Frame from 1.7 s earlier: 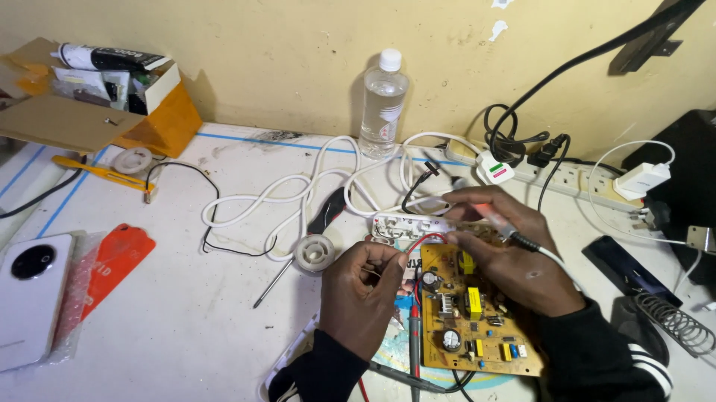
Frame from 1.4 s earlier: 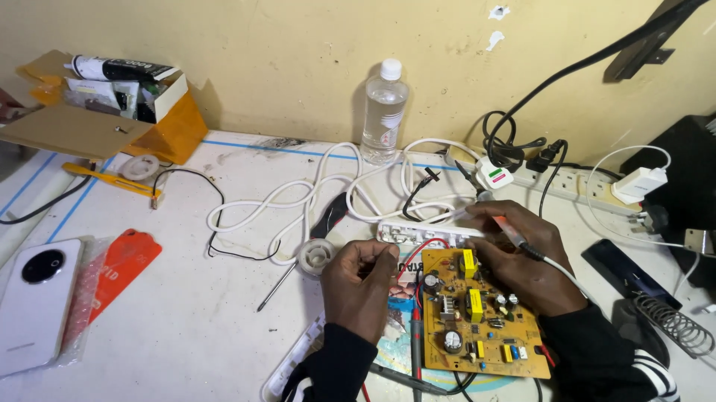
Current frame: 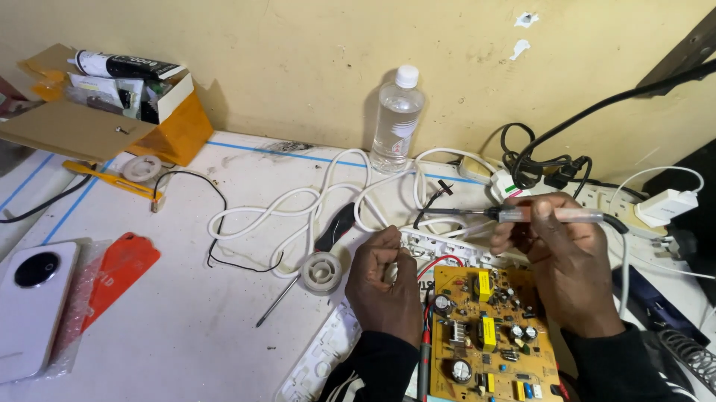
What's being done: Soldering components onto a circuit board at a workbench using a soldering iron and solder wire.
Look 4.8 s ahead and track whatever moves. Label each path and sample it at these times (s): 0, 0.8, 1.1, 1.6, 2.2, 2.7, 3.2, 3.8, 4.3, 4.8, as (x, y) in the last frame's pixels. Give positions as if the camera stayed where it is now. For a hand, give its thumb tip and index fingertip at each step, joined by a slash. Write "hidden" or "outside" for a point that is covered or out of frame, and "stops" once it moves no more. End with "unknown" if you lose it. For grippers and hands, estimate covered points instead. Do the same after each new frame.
soldering iron: (517, 214) (501, 226) stops
left hand: (402, 258)/(407, 256) (398, 252)/(399, 243) (400, 252)/(402, 245) (399, 259)/(405, 263) (400, 262)/(408, 264) (400, 262)/(407, 267) (402, 259)/(410, 265) (403, 250)/(407, 261) stops
right hand: (538, 207)/(517, 209) (511, 211)/(497, 222) (505, 211)/(499, 227) stops

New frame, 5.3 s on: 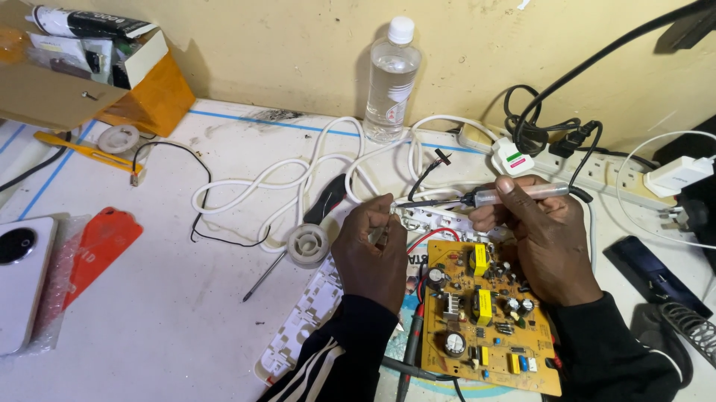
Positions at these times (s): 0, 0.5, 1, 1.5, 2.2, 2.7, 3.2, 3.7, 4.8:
left hand: (392, 220)/(395, 227) (393, 219)/(394, 221) (396, 218)/(399, 227) (394, 219)/(398, 229) (394, 220)/(397, 223) (393, 220)/(396, 227) (393, 217)/(393, 203) (393, 217)/(391, 199) (394, 214)/(393, 206)

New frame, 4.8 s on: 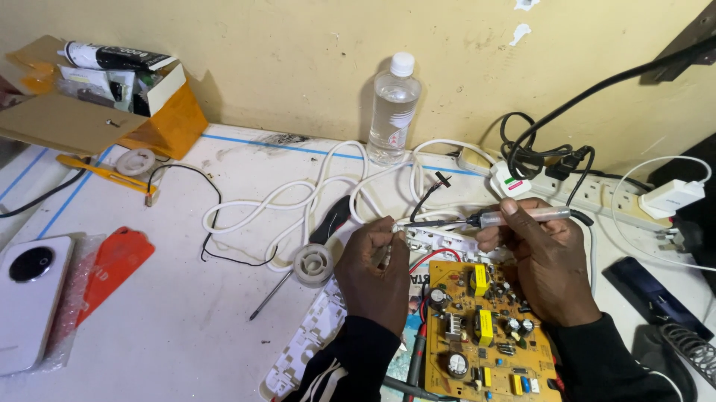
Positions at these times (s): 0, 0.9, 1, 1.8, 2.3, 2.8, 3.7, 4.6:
soldering iron: (498, 218) (513, 323) (522, 332) (573, 363) (599, 350) (561, 326) outside outside
yellow circuit board: (490, 329) (480, 332) (484, 337) (535, 369) stops
solder wire spool: (312, 262) (312, 262) (312, 262) (312, 262) (311, 265) (291, 275) (283, 295) (283, 295)
coil spring soldering iron stand: (680, 349) (680, 349) (680, 349) (680, 349) (680, 349) (680, 349) (692, 366) (689, 373)
left hand: (396, 235)/(395, 228) (392, 247)/(400, 237) (390, 246)/(397, 244) (407, 261)/(402, 267) (330, 291)/(322, 238) (287, 269)/(315, 255) (670, 369)/outside (665, 347)/(695, 362)
right hand: (507, 203)/(498, 216) (473, 370)/(487, 307) (487, 374)/(495, 319) outside/(544, 347) (574, 360)/(572, 311) (569, 339)/(553, 301) outside outside

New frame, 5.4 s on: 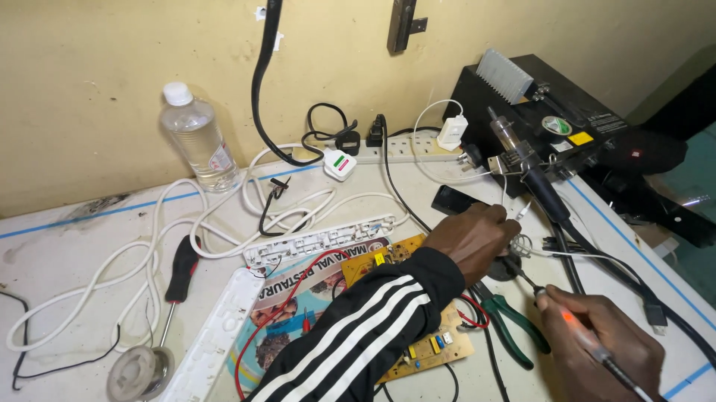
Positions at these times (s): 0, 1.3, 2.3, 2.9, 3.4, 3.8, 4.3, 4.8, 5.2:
soldering iron: (562, 314) hidden (360, 212) (361, 237) (359, 239) (359, 240) (359, 239) (360, 228) (356, 231)
solder wire spool: (139, 373) (122, 381) (252, 334) (263, 316) (270, 303) (269, 304) hidden hidden hidden
left hand: (483, 244)/(499, 239) (163, 347)/(147, 306) (249, 312)/(254, 318) (261, 291)/(267, 287) (263, 287)/(273, 280) stops

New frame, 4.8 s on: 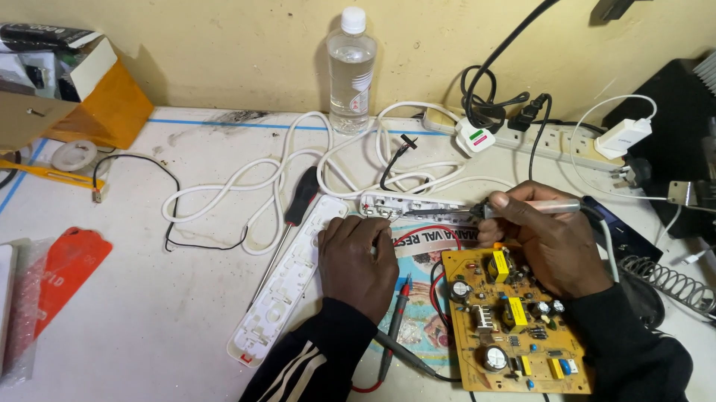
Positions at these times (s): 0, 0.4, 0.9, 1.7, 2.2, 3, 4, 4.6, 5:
soldering iron: (506, 209) (494, 210) (488, 209) (488, 208) (488, 208) (503, 204) (499, 205) stops
left hand: (381, 236)/(391, 234) (381, 237)/(391, 231) (382, 237)/(390, 230) (382, 236)/(392, 230) (384, 236)/(392, 231) (382, 214)/(385, 209) (381, 220)/(386, 224) stops
right hand: (496, 203)/(502, 211) (487, 202)/(495, 210) (479, 201)/(486, 210) (479, 200)/(485, 208) (485, 202)/(493, 213) (482, 198)/(486, 212) stops

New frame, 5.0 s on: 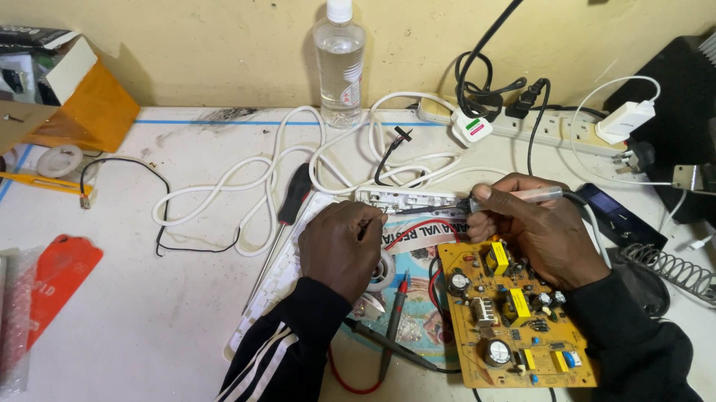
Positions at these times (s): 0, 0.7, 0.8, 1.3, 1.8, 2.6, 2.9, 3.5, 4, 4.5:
soldering iron: (492, 201) (496, 202) (496, 202) (493, 203) (496, 202) hidden hidden outside stops

